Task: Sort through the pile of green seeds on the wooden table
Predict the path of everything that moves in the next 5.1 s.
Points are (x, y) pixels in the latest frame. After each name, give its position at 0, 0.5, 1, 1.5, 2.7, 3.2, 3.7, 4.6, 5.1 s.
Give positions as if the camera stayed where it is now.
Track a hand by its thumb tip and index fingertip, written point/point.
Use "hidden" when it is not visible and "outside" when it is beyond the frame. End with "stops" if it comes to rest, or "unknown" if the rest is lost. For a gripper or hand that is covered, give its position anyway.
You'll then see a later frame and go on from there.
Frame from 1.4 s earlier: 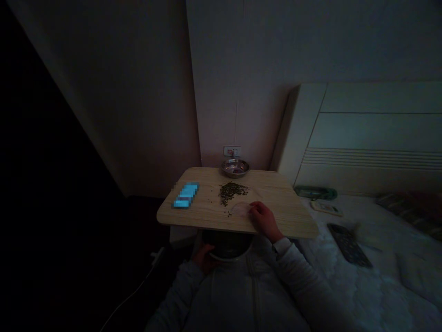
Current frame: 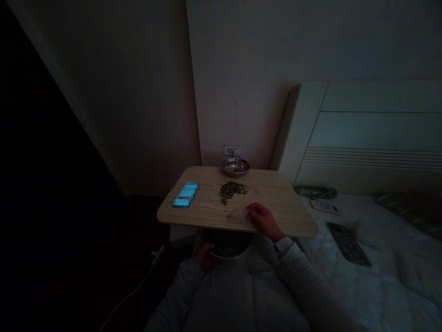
clear plastic protractor: (239, 215) (237, 216) (251, 207) (244, 207) (236, 220) (239, 208) (237, 210) (242, 208) (246, 207)
right hand: (249, 212)/(246, 211) (246, 214)/(244, 213) (260, 208)/(258, 206) (253, 205)/(251, 204) (245, 215)/(243, 213) (249, 206)/(246, 205) (247, 208)/(245, 207) (252, 207)/(251, 206) (255, 205)/(256, 206)

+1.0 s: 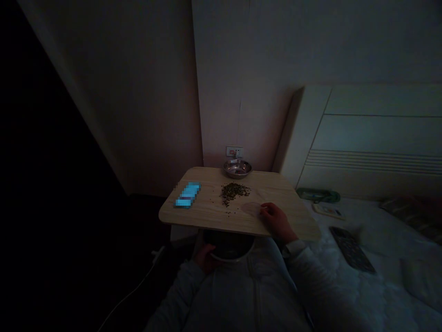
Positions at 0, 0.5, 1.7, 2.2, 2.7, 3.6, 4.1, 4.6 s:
clear plastic protractor: (252, 209) (245, 209) (237, 222) (240, 210) (239, 212) (244, 210) (247, 209) (251, 205)
right hand: (261, 210)/(260, 209) (255, 208)/(252, 206) (247, 217)/(244, 215) (251, 208)/(248, 207) (248, 210)/(246, 209) (254, 209)/(252, 208) (256, 207)/(257, 208) (258, 205)/(256, 204)

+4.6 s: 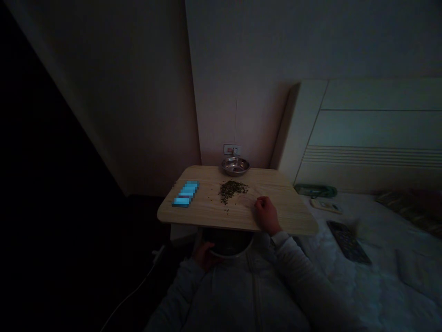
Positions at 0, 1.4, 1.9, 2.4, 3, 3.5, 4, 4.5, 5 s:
clear plastic protractor: (249, 202) (238, 208) (235, 208) (231, 208) (224, 219) (226, 221) (226, 219) stops
right hand: (256, 202)/(255, 201) (247, 205)/(245, 205) (244, 206)/(243, 206) (241, 206)/(239, 205) (233, 215)/(230, 213) (234, 217)/(231, 216) (235, 216)/(232, 214) stops

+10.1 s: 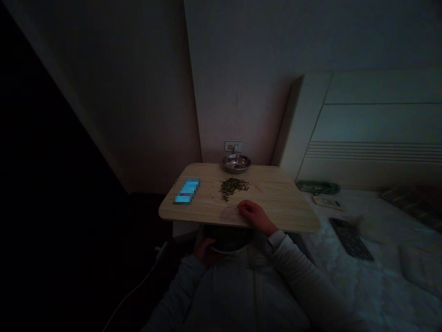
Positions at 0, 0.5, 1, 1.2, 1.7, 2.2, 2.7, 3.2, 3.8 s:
clear plastic protractor: (231, 213) (231, 211) (240, 198) (236, 199) (231, 207) (237, 203) (247, 197) (262, 191) (239, 195)
right hand: (239, 210)/(237, 210) (240, 207)/(239, 207) (246, 199)/(247, 194) (244, 202)/(243, 197) (240, 209)/(240, 207) (243, 208)/(245, 207) (253, 202)/(255, 203) (269, 195)/(270, 195) (243, 196)/(242, 196)

